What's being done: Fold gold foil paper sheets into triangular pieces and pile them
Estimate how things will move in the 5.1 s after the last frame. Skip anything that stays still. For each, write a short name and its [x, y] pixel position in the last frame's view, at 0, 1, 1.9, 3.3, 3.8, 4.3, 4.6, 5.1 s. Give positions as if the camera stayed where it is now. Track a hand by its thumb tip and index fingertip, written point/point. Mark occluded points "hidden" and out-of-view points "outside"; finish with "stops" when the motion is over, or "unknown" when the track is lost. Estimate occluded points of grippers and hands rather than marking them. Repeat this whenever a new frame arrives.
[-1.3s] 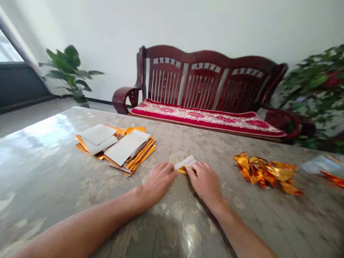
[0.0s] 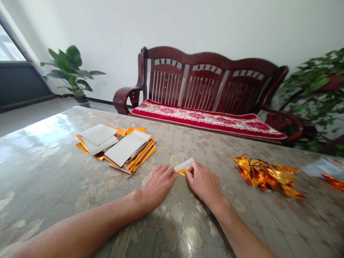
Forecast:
folded gold foil paper sheet: [184, 168] [185, 174] [188, 181] [185, 184] stops
left hand: [174, 182]/[177, 178] [182, 185]/[180, 186] [182, 188]/[183, 184] [184, 188]/[185, 179] stops
right hand: [190, 171]/[192, 172] [193, 170]/[191, 171] [193, 170]/[194, 173] [191, 174]/[187, 173] [190, 175]/[186, 177] [190, 177]/[185, 179] [190, 175]/[185, 175] [190, 174]/[185, 175]

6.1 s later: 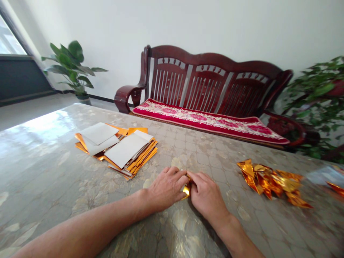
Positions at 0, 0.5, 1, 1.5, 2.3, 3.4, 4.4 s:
folded gold foil paper sheet: [187, 189] [186, 189] [188, 189] [188, 180] [185, 176] [186, 174] [188, 175]
left hand: [185, 192]/[188, 182] [185, 191]/[189, 180] [184, 190]/[189, 181] [184, 195]/[185, 192] [180, 192]/[187, 188] [182, 192]/[189, 189] [182, 190]/[190, 184]
right hand: [195, 183]/[185, 174] [194, 182]/[185, 175] [195, 181]/[185, 180] [195, 182]/[183, 172] [191, 175]/[190, 179] [193, 174]/[194, 176] [200, 173]/[189, 172]

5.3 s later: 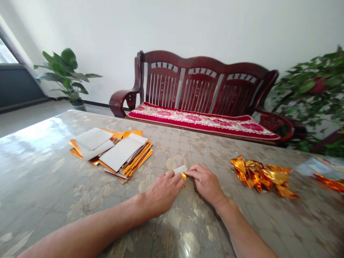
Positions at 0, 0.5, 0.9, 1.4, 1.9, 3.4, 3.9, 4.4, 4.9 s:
folded gold foil paper sheet: [182, 173] [182, 174] [181, 174] [181, 178] [180, 179] [179, 182] [179, 183] stops
left hand: [176, 189]/[184, 184] [174, 189]/[183, 184] [176, 188]/[187, 183] [176, 176]/[179, 173] [173, 179]/[173, 169] [171, 175]/[170, 175] [172, 174]/[172, 177] [170, 180]/[169, 184] [172, 185]/[169, 187]
right hand: [193, 174]/[183, 174] [196, 172]/[187, 169] [191, 175]/[183, 176] [189, 175]/[184, 166] [188, 177]/[186, 173] [186, 177]/[184, 178] [185, 177]/[184, 180] [187, 182]/[182, 182] [189, 183]/[183, 184]

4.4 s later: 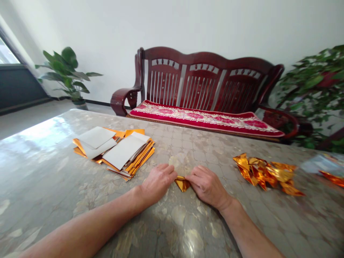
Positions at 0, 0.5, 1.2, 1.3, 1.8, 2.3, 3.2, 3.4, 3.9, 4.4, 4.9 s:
folded gold foil paper sheet: [182, 183] [182, 184] [183, 183] [183, 183] [184, 185] [183, 192] [192, 175] [191, 166] [196, 165] [190, 186] [193, 181]
left hand: [173, 178]/[172, 182] [175, 183]/[172, 185] [178, 179]/[171, 181] [178, 180]/[172, 179] [177, 182]/[174, 177] [175, 186]/[176, 185] [190, 175]/[191, 178] [184, 166]/[188, 170] [193, 174]/[198, 172] [190, 172]/[194, 169] [194, 169]/[188, 172]
right hand: [190, 180]/[186, 180] [192, 181]/[186, 181] [195, 183]/[188, 184] [193, 178]/[187, 176] [191, 178]/[192, 180] [192, 184]/[193, 186] [197, 174]/[195, 177] [200, 168]/[196, 166] [198, 167]/[194, 167] [193, 173]/[193, 182] [194, 170]/[191, 173]

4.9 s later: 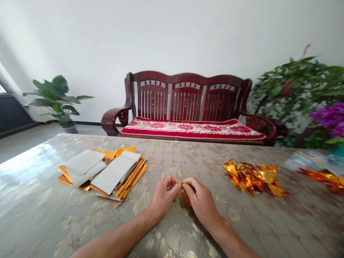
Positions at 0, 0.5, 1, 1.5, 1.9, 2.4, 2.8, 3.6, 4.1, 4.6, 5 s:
folded gold foil paper sheet: [184, 195] [186, 196] [184, 189] [181, 184] [179, 182] [183, 185] [179, 183] [184, 188] stops
left hand: [184, 183]/[179, 187] [184, 184]/[180, 189] [179, 181]/[176, 186] [179, 181]/[177, 183] [176, 178]/[173, 182] [181, 189]/[184, 182] [177, 182]/[181, 177] [182, 186]/[185, 180] [182, 186]/[185, 185] [181, 187]/[183, 187] [182, 188]/[181, 189]
right hand: [185, 184]/[183, 187] [186, 183]/[182, 186] [184, 186]/[183, 177] [187, 182]/[188, 171] [190, 181]/[186, 178] [185, 185]/[182, 185] [185, 185]/[185, 184] [187, 184]/[183, 187] [186, 185]/[183, 186] [186, 184]/[185, 176] [185, 184]/[184, 187]

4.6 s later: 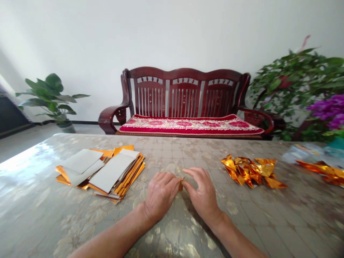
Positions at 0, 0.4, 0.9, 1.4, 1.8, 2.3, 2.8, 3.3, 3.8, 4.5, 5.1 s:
folded gold foil paper sheet: [182, 184] [181, 185] [181, 185] [179, 187] [181, 192] [181, 194] [181, 194] [181, 193] [186, 183] [185, 182] [183, 178]
left hand: [180, 182]/[181, 183] [181, 184]/[180, 185] [177, 182]/[177, 185] [179, 179]/[181, 185] [184, 183]/[184, 190] [183, 183]/[184, 192] [182, 183]/[184, 189] [181, 183]/[183, 185] [178, 176]/[183, 175] [181, 187]/[181, 170] [184, 185]/[183, 177]
right hand: [185, 180]/[183, 172] [183, 180]/[183, 182] [189, 177]/[189, 182] [188, 173]/[184, 176] [186, 178]/[184, 180] [185, 180]/[183, 181] [186, 179]/[184, 181] [184, 179]/[182, 181] [196, 169]/[194, 173] [195, 170]/[192, 173] [196, 173]/[194, 173]

